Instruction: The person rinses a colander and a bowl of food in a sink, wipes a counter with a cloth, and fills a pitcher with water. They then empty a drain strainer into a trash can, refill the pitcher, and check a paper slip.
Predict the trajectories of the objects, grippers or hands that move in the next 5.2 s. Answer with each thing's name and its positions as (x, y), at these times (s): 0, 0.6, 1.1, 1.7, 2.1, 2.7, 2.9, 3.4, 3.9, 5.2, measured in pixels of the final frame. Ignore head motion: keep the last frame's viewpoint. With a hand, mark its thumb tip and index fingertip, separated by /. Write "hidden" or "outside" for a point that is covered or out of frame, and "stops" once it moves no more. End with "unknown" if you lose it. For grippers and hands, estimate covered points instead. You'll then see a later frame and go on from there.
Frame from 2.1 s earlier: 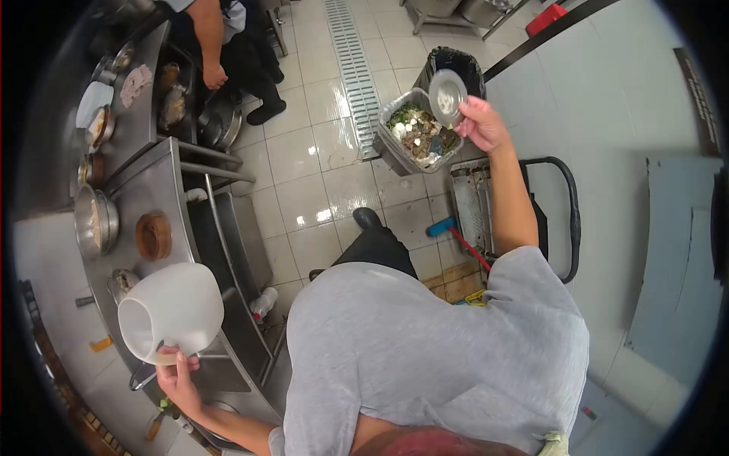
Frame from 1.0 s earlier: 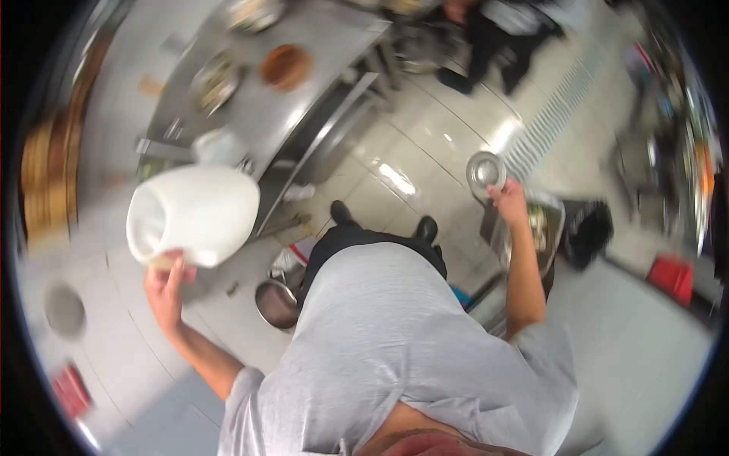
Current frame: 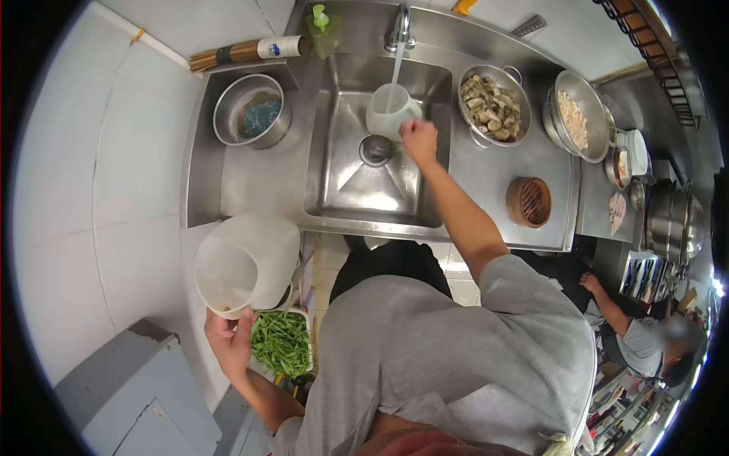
round metal drain strainer: (376, 149) (376, 149) (376, 149) (372, 153) (370, 155) (363, 180) (373, 168) (375, 151) stops
translucent white plastic jug: (246, 263) (291, 210) (325, 140) (400, 113) (399, 115) (399, 115) (399, 115) (399, 115) (395, 117) (402, 122)
translucent white plastic jug: (392, 112) (394, 115) (422, 133) (496, 176) (512, 189) (513, 186) (513, 186) (513, 192) (514, 197) (520, 196)
left hand: (247, 307)/(241, 302) (293, 253)/(283, 245) (313, 172)/(308, 164) (413, 134)/(406, 130) (378, 176)/(374, 155) (375, 175)/(372, 164) (379, 166)/(371, 156) (372, 142)/(368, 141) (420, 132)/(413, 141) (387, 108)/(377, 124)
right hand: (402, 125)/(404, 132) (402, 120)/(405, 108) (436, 140)/(437, 126) (515, 196)/(520, 178) (532, 211)/(537, 191) (533, 207)/(538, 188) (534, 209)/(539, 191) (533, 215)/(538, 194) (532, 218)/(537, 196) (536, 218)/(540, 200)

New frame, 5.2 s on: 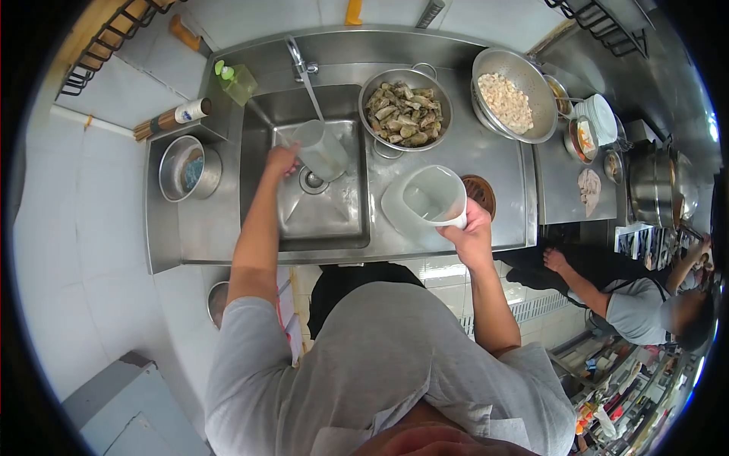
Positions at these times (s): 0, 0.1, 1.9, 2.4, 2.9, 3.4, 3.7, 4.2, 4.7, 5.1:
translucent white plastic jug: (320, 149) (325, 148) hidden (337, 151) stops
translucent white plastic jug: (424, 204) (425, 204) (115, 197) (111, 174) stops
small bamboo steamer basket: (480, 196) (480, 196) (480, 196) (480, 196) (480, 196) (467, 204) (407, 221) (293, 129) (409, 215) (512, 180)
left hand: (298, 141)/(294, 157) (308, 137)/(309, 151) (208, 329)/(207, 315) (205, 248)/(213, 235) (318, 81)/(328, 89) (255, 164)/(260, 160) (229, 253)/(234, 245) (214, 278)/(217, 263) (221, 257)/(227, 242) (260, 283)/(264, 264)
right hand: (440, 226)/(441, 205) (439, 226)/(440, 205) (72, 196)/(77, 197) (288, 114)/(284, 117) (323, 134)/(323, 140) (458, 231)/(464, 223) (416, 254)/(412, 247) (301, 154)/(303, 153) (409, 251)/(412, 239) (512, 202)/(511, 200)

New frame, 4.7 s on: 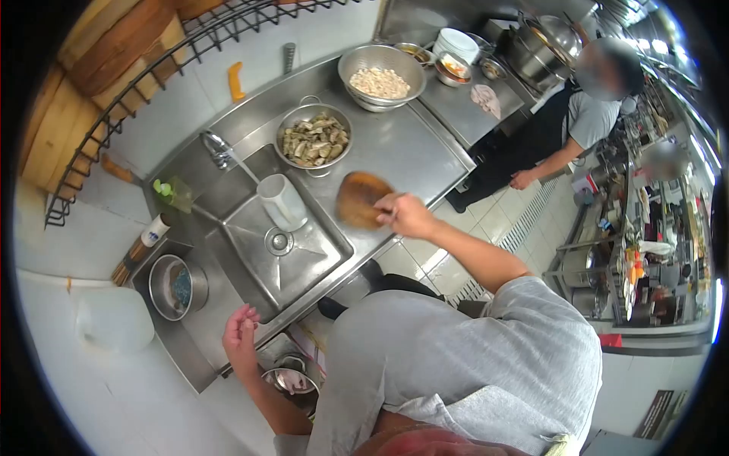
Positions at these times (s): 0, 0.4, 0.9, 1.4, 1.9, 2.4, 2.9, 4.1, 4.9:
small bamboo steamer basket: (364, 201) (420, 133) (414, 125) stops
left hand: (248, 320)/(246, 307) (292, 309)/(285, 295) (311, 353)/(297, 353) (343, 355)/(336, 353) (354, 378)/(345, 374) (337, 367)/(328, 361) (336, 365)/(327, 359) (277, 388)/(271, 383) (261, 356)/(258, 341)
right hand: (382, 218)/(378, 208) (430, 145)/(430, 145) (466, 262)/(458, 254) (383, 134)/(388, 120) (385, 158)/(385, 157) (392, 173)/(389, 166) (396, 173)/(396, 173) (341, 280)/(330, 269) (440, 277)/(440, 268)

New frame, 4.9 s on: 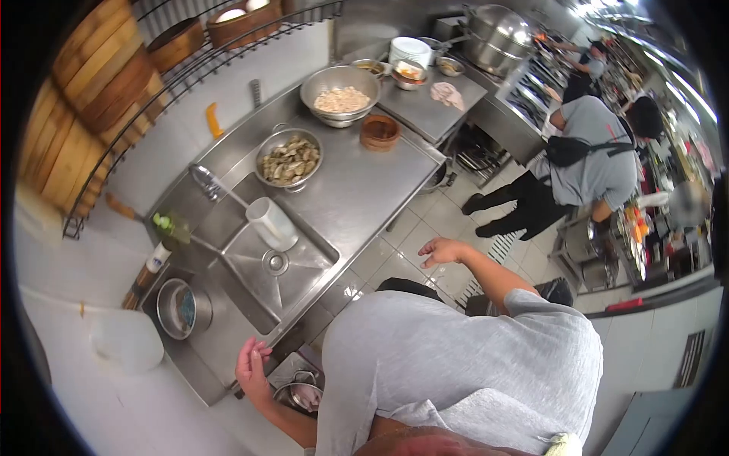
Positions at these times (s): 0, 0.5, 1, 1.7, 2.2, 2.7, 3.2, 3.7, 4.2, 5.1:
pale pink cloth: (447, 96) (447, 96) (447, 96) (443, 93) (471, 88) (448, 94) (437, 95) stops
left hand: (255, 351)/(252, 339) (334, 263)/(333, 253) (441, 214)/(435, 210) (432, 163)/(424, 164) (456, 130)/(448, 133) (460, 129)/(451, 131) (440, 164)/(432, 166) (414, 225)/(406, 221) (443, 280)/(432, 277) (344, 400)/(341, 402)
right hand: (423, 264)/(423, 256) (489, 304)/(495, 307) (501, 172)/(504, 161) (441, 93)/(439, 86) (475, 88)/(473, 80) (452, 97)/(445, 91) (472, 127)/(468, 132) (496, 247)/(499, 249) (489, 253)/(491, 253) (450, 276)/(450, 273)

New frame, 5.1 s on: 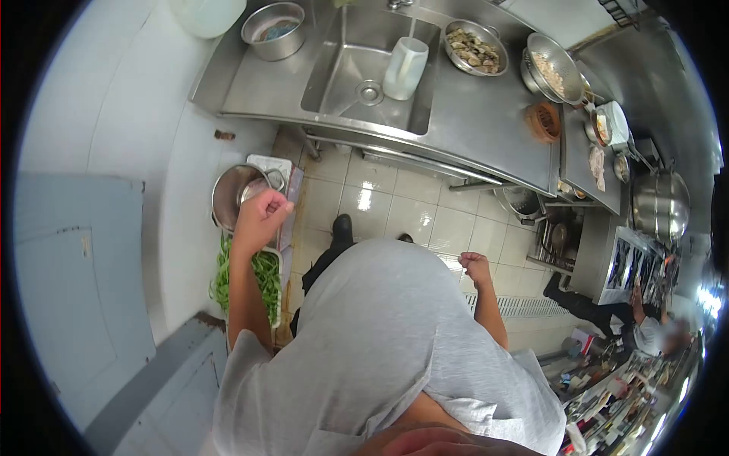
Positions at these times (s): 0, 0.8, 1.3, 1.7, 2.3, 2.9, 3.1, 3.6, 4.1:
left hand: (289, 207)/(284, 207) (298, 186)/(296, 184) (299, 210)/(300, 210) (299, 219)/(300, 219) (262, 239)/(261, 243) (268, 269)/(270, 273) (277, 269)/(279, 273) (279, 270)/(280, 273) (273, 275)/(274, 279)
right hand: (459, 258)/(461, 258) (460, 281)/(460, 277) (460, 280)/(459, 280) (462, 270)/(462, 275) (468, 120)/(455, 123) (433, 16)/(422, 12) (378, 25)/(370, 27) (424, 16)/(416, 12) (380, 29)/(370, 31)

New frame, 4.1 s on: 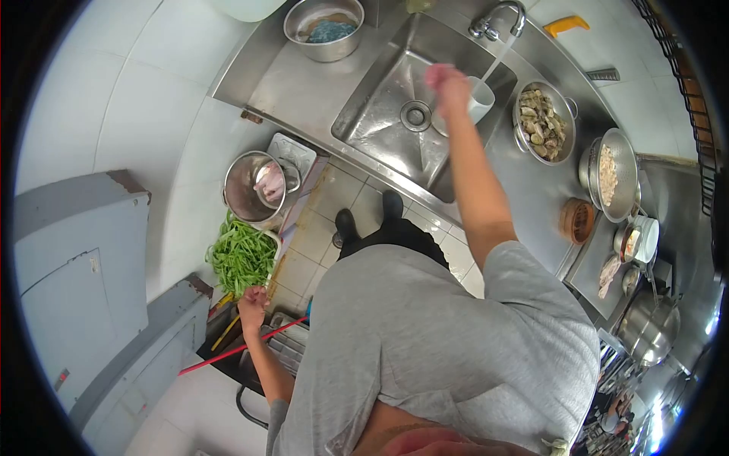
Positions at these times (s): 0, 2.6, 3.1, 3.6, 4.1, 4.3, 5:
left hand: (263, 289)/(263, 290) (267, 299)/(269, 302) (276, 310)/(277, 312) (272, 312)/(273, 313) (265, 302)/(267, 303) (270, 308)/(271, 309) (265, 281)/(266, 283)
right hand: (448, 67)/(435, 67) (379, 91)/(373, 90) (369, 124)/(366, 121) (526, 60)/(517, 49) (410, 76)/(400, 76) (496, 63)/(492, 59) (491, 57)/(487, 57)

